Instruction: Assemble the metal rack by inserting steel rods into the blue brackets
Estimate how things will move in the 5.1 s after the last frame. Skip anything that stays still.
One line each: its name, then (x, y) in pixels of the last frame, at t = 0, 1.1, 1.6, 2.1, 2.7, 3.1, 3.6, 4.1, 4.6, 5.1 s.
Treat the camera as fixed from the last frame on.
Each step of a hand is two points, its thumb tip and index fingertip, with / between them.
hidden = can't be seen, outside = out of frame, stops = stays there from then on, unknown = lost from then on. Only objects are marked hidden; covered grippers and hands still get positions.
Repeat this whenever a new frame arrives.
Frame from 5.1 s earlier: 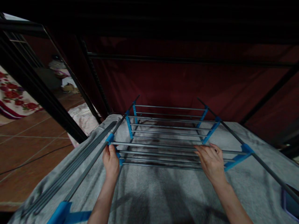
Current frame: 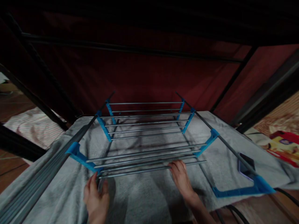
steel rod: (156, 169) (159, 156) (159, 157) (153, 157) (156, 149) (155, 145) (157, 144) stops
right hand: (172, 169)/(167, 166) (174, 149)/(169, 147) (175, 149)/(170, 147) (170, 151)/(164, 146) (166, 148)/(162, 145) (167, 146)/(161, 142) stops

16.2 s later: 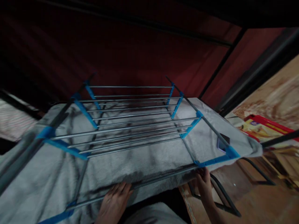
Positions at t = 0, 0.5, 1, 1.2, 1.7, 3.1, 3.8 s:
left hand: (128, 192)/(131, 188) (131, 195)/(134, 192) (116, 208)/(120, 200) outside (70, 220)/(72, 214) (73, 219)/(75, 212) (75, 219)/(77, 213)

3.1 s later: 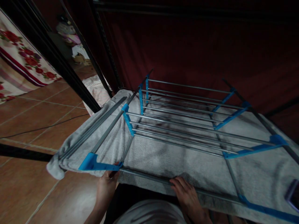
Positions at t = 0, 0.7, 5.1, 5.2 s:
steel rod: (178, 184) (177, 184) (171, 181) (171, 180)
left hand: (118, 171)/(119, 167) (119, 172)/(120, 169) (158, 169)/(157, 162) (168, 160)/(169, 154)
right hand: (175, 187)/(169, 183) (168, 187)/(164, 181) (245, 199)/(242, 196) (244, 197)/(241, 194)

